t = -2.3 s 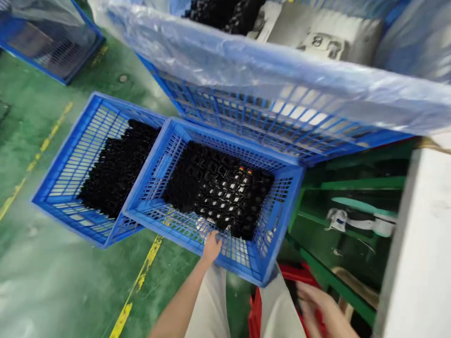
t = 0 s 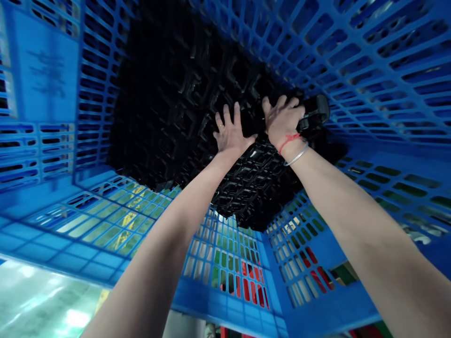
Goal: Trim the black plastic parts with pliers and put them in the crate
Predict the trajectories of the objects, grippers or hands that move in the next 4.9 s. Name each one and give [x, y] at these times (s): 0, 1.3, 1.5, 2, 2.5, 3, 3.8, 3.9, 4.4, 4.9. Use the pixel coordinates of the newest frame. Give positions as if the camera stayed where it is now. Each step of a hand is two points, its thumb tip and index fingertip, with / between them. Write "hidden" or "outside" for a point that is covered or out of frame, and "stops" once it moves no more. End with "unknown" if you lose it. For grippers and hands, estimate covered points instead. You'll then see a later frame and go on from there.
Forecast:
large bunch of black plastic parts: [268, 117] [256, 113] [257, 118] [248, 121] [245, 138] [240, 221] hidden hidden hidden hidden
left hand: [253, 133]/[238, 102] [230, 141]/[222, 111] [227, 141]/[223, 117] [228, 139]/[225, 119] [227, 151]/[224, 129] [223, 229]/[224, 211] unknown
right hand: [259, 105]/[265, 98] [260, 119]/[265, 102] [266, 128]/[267, 106] [258, 121]/[263, 108] [255, 152]/[253, 134] [253, 238]/[245, 219] unknown

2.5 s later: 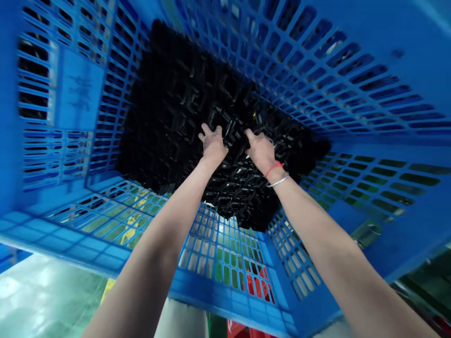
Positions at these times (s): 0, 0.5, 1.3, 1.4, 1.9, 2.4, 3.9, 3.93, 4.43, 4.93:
large bunch of black plastic parts: [238, 136] [239, 207] hidden hidden hidden hidden hidden hidden hidden hidden
left hand: [224, 149]/[220, 131] [224, 219]/[224, 203] unknown
right hand: [248, 149]/[245, 134] [252, 225]/[244, 209] unknown

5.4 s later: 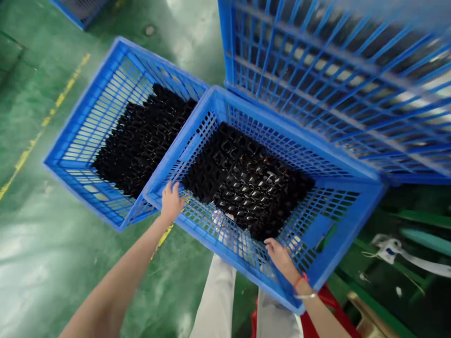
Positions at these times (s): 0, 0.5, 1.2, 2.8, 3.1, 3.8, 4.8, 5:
small bunch of black plastic seat parts: hidden hidden hidden hidden hidden [257, 154] [260, 209] [263, 210]
left hand: [182, 196]/[179, 183] [188, 150]/[178, 133] [187, 151]/[177, 134] [186, 147]/[177, 133] [186, 147]/[178, 133] [186, 146]/[177, 133] [248, 175]/[252, 168] [253, 172]/[253, 167]
right hand: [270, 244]/[264, 243] [267, 197]/[265, 195] [265, 174]/[275, 166] unknown

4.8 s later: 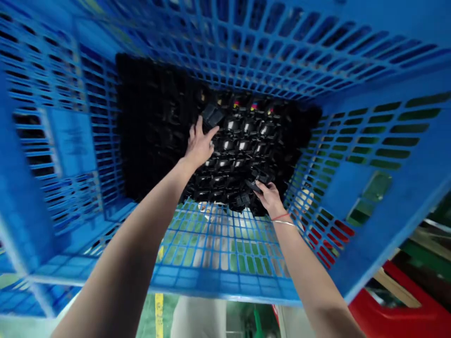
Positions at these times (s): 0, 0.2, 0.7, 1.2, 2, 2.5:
small bunch of black plastic seat parts: [250, 191] [255, 189] [265, 218] hidden hidden hidden
black plastic part: [211, 116] [216, 113] [209, 133] outside hidden hidden
left hand: [211, 145]/[213, 129] [220, 136]/[217, 127] [221, 163]/[213, 149] unknown
right hand: [255, 180]/[265, 184] [259, 184]/[268, 187] [272, 213]/[278, 213] unknown

